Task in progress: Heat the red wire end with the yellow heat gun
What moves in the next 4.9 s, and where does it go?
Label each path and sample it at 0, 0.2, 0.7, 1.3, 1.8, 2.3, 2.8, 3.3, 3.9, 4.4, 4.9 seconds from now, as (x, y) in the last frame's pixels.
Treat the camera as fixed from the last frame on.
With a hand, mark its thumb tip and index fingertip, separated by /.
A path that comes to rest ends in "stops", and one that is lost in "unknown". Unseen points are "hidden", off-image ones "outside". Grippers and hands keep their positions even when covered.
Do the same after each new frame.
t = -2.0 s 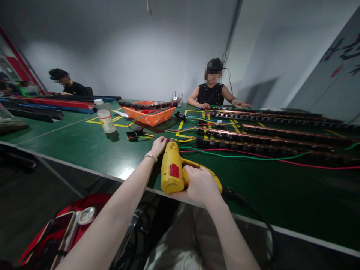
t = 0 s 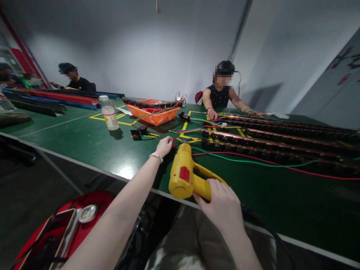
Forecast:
yellow heat gun: (186, 173) (176, 173) (182, 174) (206, 169) (207, 169) (207, 169) (205, 171) (183, 172) (177, 172) (199, 171) (206, 168)
right hand: (195, 191)/(206, 185) (186, 190)/(197, 184) (192, 191)/(203, 184) (213, 188)/(225, 183) (218, 186)/(228, 181) (218, 189)/(229, 182) (216, 190)/(226, 184) (196, 190)/(202, 182) (191, 190)/(197, 182) (213, 189)/(220, 182) (213, 185)/(225, 185)

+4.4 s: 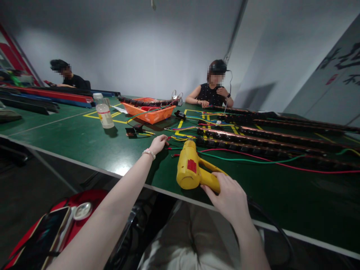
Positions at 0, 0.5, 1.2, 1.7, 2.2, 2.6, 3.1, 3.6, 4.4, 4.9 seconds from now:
yellow heat gun: (192, 167) (198, 164) (181, 169) (182, 174) (186, 174) (192, 168) (199, 164) (189, 165) (178, 166) (188, 162)
left hand: (166, 139)/(169, 140) (166, 139)/(169, 141) (169, 141)/(170, 140) (171, 153)/(171, 141) (171, 144)/(172, 144) (170, 140)/(171, 143) stops
right hand: (204, 184)/(212, 177) (205, 180)/(217, 179) (190, 184)/(201, 183) (191, 188)/(204, 187) (194, 188)/(207, 185) (201, 183)/(213, 181) (205, 179)/(218, 179) (195, 180)/(208, 181) (184, 180)/(197, 181) (194, 177)/(207, 178)

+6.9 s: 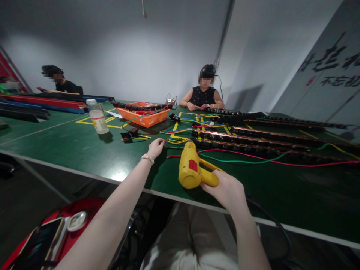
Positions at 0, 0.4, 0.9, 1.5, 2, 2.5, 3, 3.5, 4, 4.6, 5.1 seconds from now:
yellow heat gun: (193, 167) (194, 165) (194, 168) (193, 170) (193, 170) (193, 169) (183, 169) (165, 170) (173, 172) (192, 166) (189, 167)
left hand: (163, 142)/(165, 143) (164, 141)/(166, 142) (165, 144)/(167, 144) (169, 150)/(167, 146) (171, 161)/(169, 146) (166, 143)/(166, 145) (164, 140)/(163, 146) stops
right hand: (201, 182)/(212, 181) (203, 181)/(214, 180) (204, 184)/(214, 183) (203, 186)/(213, 183) (205, 186)/(214, 184) (204, 185)/(213, 184) (192, 185)/(202, 183) (174, 185)/(185, 181) (181, 188)/(193, 181) (199, 181)/(211, 179) (196, 183)/(208, 181)

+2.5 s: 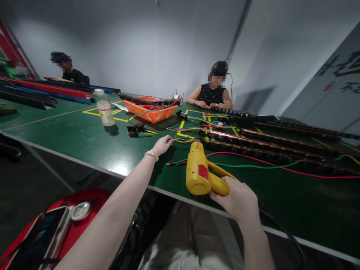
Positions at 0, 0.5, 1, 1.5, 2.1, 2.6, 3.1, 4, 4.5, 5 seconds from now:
yellow heat gun: (201, 170) (190, 170) (172, 169) (180, 172) (200, 168) (196, 168) (176, 169) (189, 171) (201, 169) (185, 170)
right hand: (212, 188)/(222, 188) (199, 186)/(210, 186) (180, 186)/(192, 182) (188, 189)/(201, 183) (207, 184)/(219, 182) (203, 185)/(216, 185) (185, 185)/(196, 184) (199, 187)/(210, 185) (208, 184)/(221, 186) (195, 185)/(206, 187)

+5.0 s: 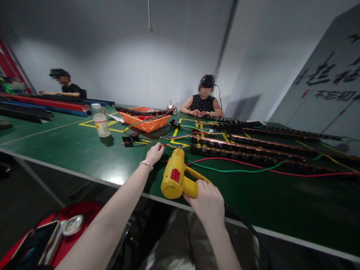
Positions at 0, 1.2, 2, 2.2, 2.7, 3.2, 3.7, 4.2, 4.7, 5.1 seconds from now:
yellow heat gun: (177, 175) (189, 176) (172, 175) (164, 175) (168, 177) (188, 176) (193, 174) (171, 175) (164, 176) (179, 178)
right hand: (187, 190)/(197, 190) (198, 189)/(209, 189) (181, 190)/(191, 189) (174, 191)/(184, 188) (179, 191)/(188, 189) (198, 189)/(208, 189) (201, 190)/(212, 190) (181, 192)/(191, 190) (174, 192)/(184, 189) (188, 191)/(199, 190)

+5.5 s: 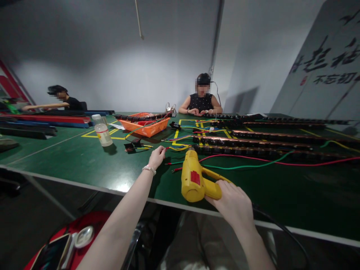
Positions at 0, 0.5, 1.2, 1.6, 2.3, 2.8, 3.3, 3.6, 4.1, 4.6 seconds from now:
yellow heat gun: (195, 177) (190, 177) (168, 178) (176, 180) (196, 175) (188, 178) (170, 180) (170, 182) (187, 180) (194, 178)
right hand: (207, 191)/(217, 190) (200, 191)/(211, 191) (178, 192)/(188, 189) (187, 193)/(198, 190) (205, 190)/(217, 189) (198, 193)/(208, 191) (180, 196)/(189, 191) (182, 198)/(191, 193) (199, 196)/(207, 191) (204, 193)/(214, 191)

